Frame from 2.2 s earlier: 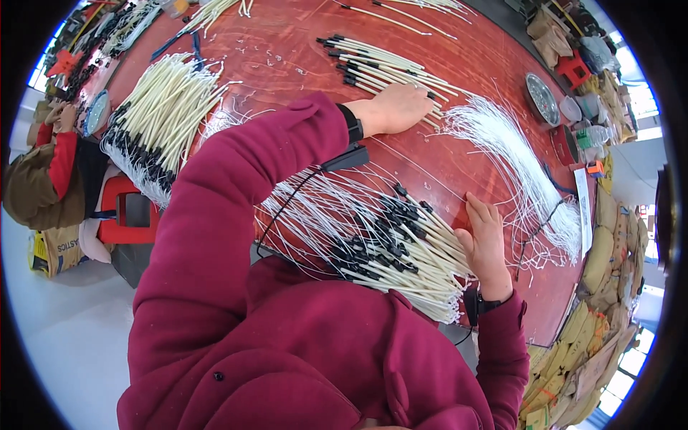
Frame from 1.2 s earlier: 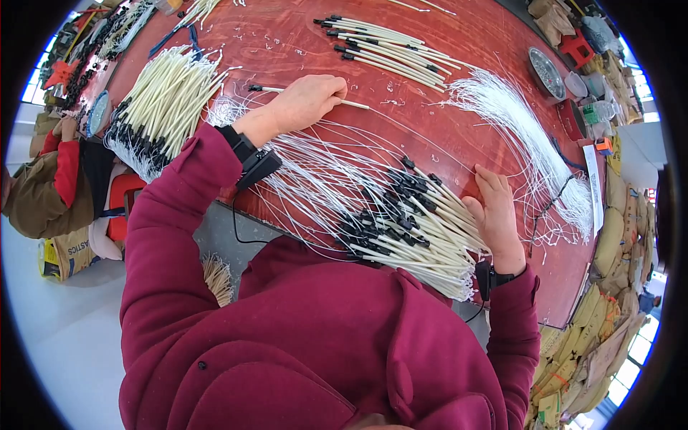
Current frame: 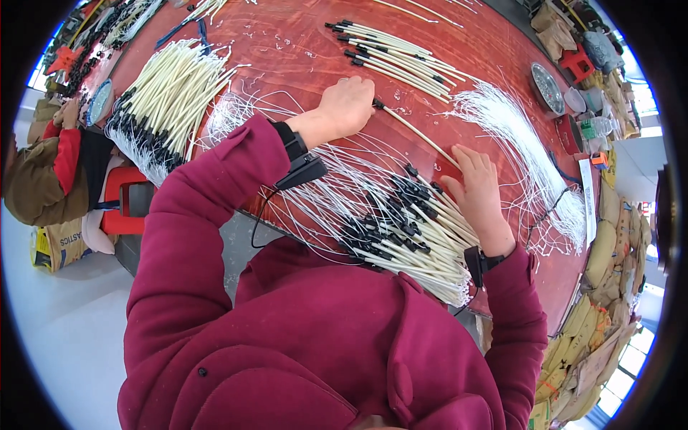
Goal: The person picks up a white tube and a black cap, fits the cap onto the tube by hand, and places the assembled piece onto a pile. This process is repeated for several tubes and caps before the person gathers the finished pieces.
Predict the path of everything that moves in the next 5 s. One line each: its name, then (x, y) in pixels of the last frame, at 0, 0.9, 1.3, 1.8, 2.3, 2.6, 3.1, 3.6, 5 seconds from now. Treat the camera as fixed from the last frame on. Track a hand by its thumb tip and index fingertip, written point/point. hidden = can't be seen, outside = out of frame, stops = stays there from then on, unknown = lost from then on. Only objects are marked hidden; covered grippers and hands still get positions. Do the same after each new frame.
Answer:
cream tube with black cap: (417, 132) (455, 203) (450, 211) hidden hidden hidden hidden hidden hidden
thin white string: hidden (318, 112) (346, 131) hidden hidden hidden hidden hidden hidden
left hand: (370, 105)/(363, 95) (189, 56)/(184, 55) (268, 83)/(263, 67) (491, 135)/(491, 132) (500, 143)/(497, 141) (472, 130)/(471, 127) (462, 114)/(462, 113) (464, 114)/(464, 113) (431, 134)/(431, 129)
right hand: (448, 179)/(458, 147) (490, 247)/(494, 245) (462, 273)/(477, 249) (476, 249)/(487, 229) (471, 243)/(483, 225) (476, 253)/(493, 238) (488, 295)/(505, 289) (468, 294)/(481, 290) (481, 207)/(500, 176)

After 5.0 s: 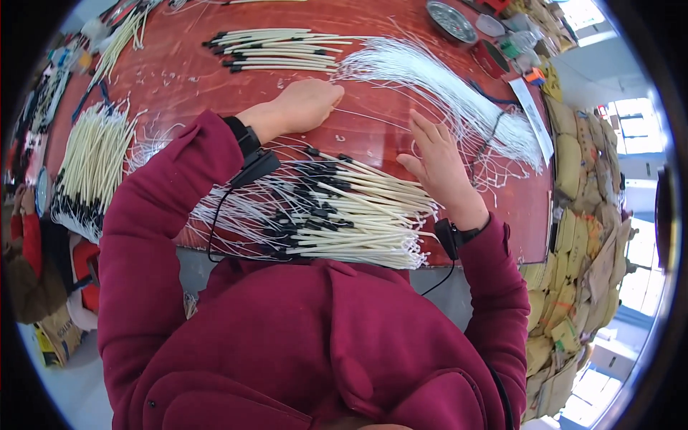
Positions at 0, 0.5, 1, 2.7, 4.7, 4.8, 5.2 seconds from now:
cream tube with black cap: hidden hidden hidden (208, 116) (315, 111) (314, 112) (328, 114)
thin white string: (378, 119) (358, 116) (337, 118) (337, 115) (386, 131) (385, 132) (322, 130)
left hand: (329, 108)/(327, 103) (307, 105)/(300, 104) (269, 104)/(258, 102) (242, 109)/(239, 105) (282, 98)/(281, 83) (275, 98)/(274, 84) (296, 108)/(296, 93)
right hand: (403, 159)/(413, 122) (393, 159)/(404, 124) (397, 158)/(396, 129) (388, 160)/(395, 130) (385, 143)/(391, 106) (380, 143)/(383, 106) (367, 138)/(364, 128)

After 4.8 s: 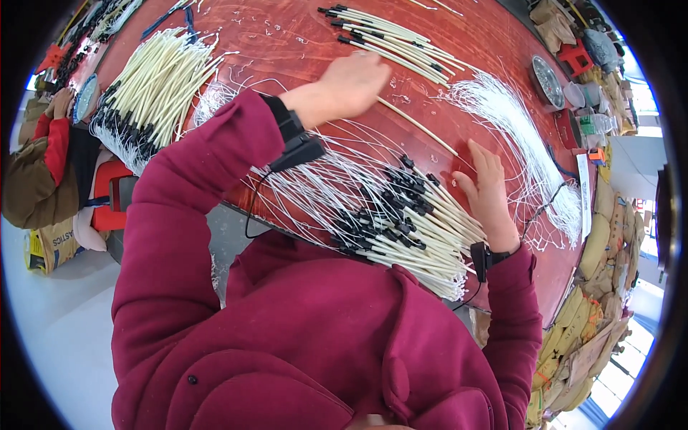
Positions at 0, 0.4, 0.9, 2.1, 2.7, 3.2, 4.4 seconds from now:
cream tube with black cap: (413, 121) (430, 130) (445, 194) hidden hidden hidden hidden
thin white string: (469, 166) (422, 145) (325, 114) hidden hidden hidden hidden
thin white string: hidden hidden hidden (453, 146) (433, 144) hidden (425, 138)
left hand: (379, 93)/(383, 79) (405, 113)/(410, 100) (185, 84)/(183, 76) (394, 112)/(397, 108) (368, 82)/(358, 79) (426, 69)/(427, 65) unknown
right hand: (460, 174)/(475, 141) (453, 166)/(453, 156) (461, 251)/(467, 244) (479, 195)/(490, 169) (469, 199)/(480, 172) (473, 196)/(481, 173) (466, 194)/(478, 173)

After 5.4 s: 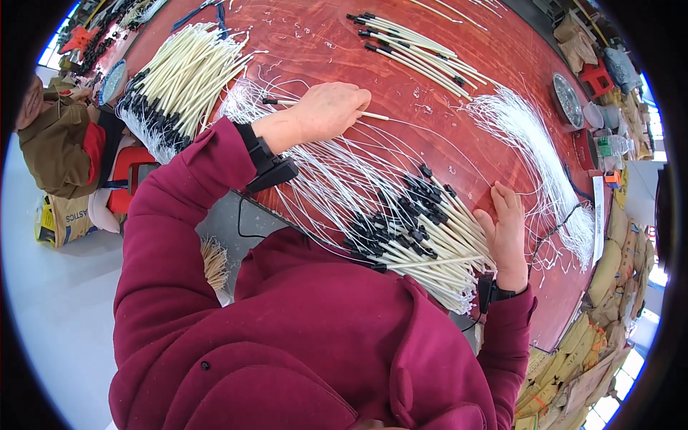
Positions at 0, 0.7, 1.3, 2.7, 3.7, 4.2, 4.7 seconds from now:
cream tube with black cap: (327, 107) (325, 107) hidden (331, 101) (392, 104) (437, 134) (450, 171)
thin white string: (449, 143) (449, 145) (448, 144) (450, 139) (467, 159) (487, 182) (384, 93)
right hand: (476, 212)/(495, 188) (478, 210)/(495, 188) (478, 211)/(495, 186) (477, 209)/(494, 186) (470, 207)/(489, 178) (480, 188)/(495, 156) (491, 200)/(494, 198)

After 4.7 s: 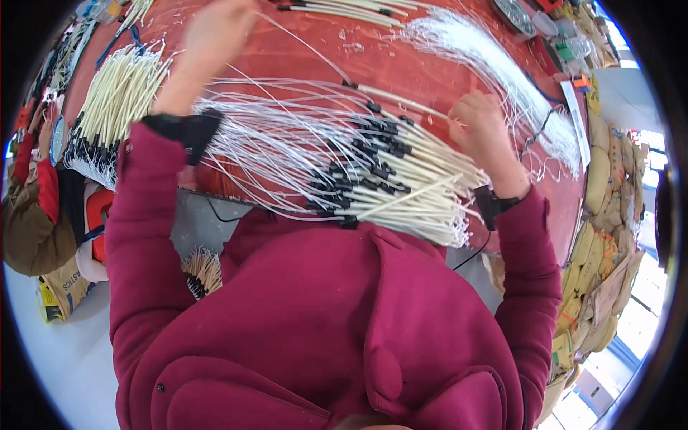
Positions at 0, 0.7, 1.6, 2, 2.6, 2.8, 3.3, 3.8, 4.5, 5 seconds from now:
cream tube with black cap: (400, 100) (422, 131) hidden hidden hidden hidden hidden hidden hidden hidden
thin white string: (306, 45) (315, 83) hidden hidden hidden hidden hidden hidden hidden hidden
thin white string: hidden hidden (418, 92) (404, 91) (401, 88) (368, 92) (394, 103) (383, 97) (419, 81) (401, 77)
left hand: (248, 17)/(244, 12) (386, 42)/(378, 32) (361, 70)/(357, 65) (368, 74)/(361, 71) (328, 58)/(311, 61) (319, 66)/(305, 69) (338, 67)/(322, 68) (340, 70)/(323, 72) (351, 73)/(335, 73) (335, 69)/(318, 73)
right hand: (454, 119)/(456, 116) (470, 175)/(478, 153) (451, 127)/(456, 101) (430, 140)/(438, 96) (452, 145)/(460, 99) (423, 156)/(425, 106) (469, 138)/(481, 105) (431, 148)/(421, 105) (472, 131)/(478, 97) (447, 133)/(458, 90)

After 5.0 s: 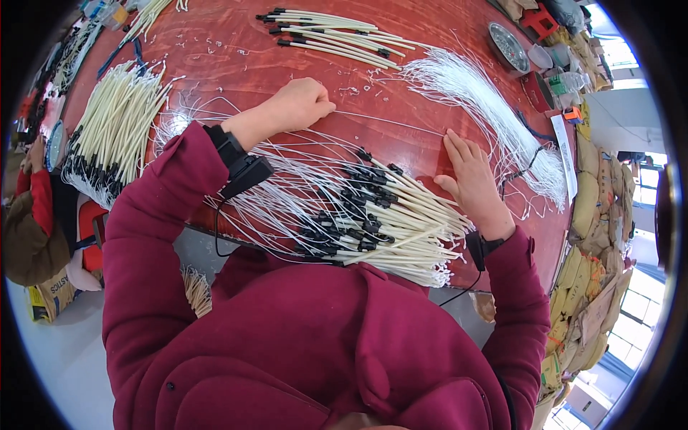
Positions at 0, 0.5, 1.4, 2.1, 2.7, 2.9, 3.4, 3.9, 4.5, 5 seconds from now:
cream tube with black cap: hidden hidden (247, 95) (242, 115) (343, 105) (368, 107) (372, 110) (371, 113) (374, 114) (381, 116)
thin white string: (396, 123) (387, 122) (386, 120) (383, 120) (418, 131) (432, 140) (431, 140) (427, 139) (442, 137) hidden
left hand: (332, 110)/(315, 113) (323, 89)/(307, 80) (290, 92)/(288, 87) (282, 109)/(278, 105) (385, 120)/(385, 116) (401, 131)/(397, 121) (352, 105)/(356, 94) (356, 107)/(356, 102) (369, 109)/(367, 107) (372, 116)/(375, 112)
right hand: (436, 179)/(450, 136) (437, 180)/(451, 140) (436, 176)/(451, 141) (430, 178)/(451, 140) (427, 178)/(438, 136) (430, 168)/(438, 128) (429, 155)/(432, 119) (423, 174)/(429, 136) (441, 154)/(449, 132) (444, 151)/(444, 147)

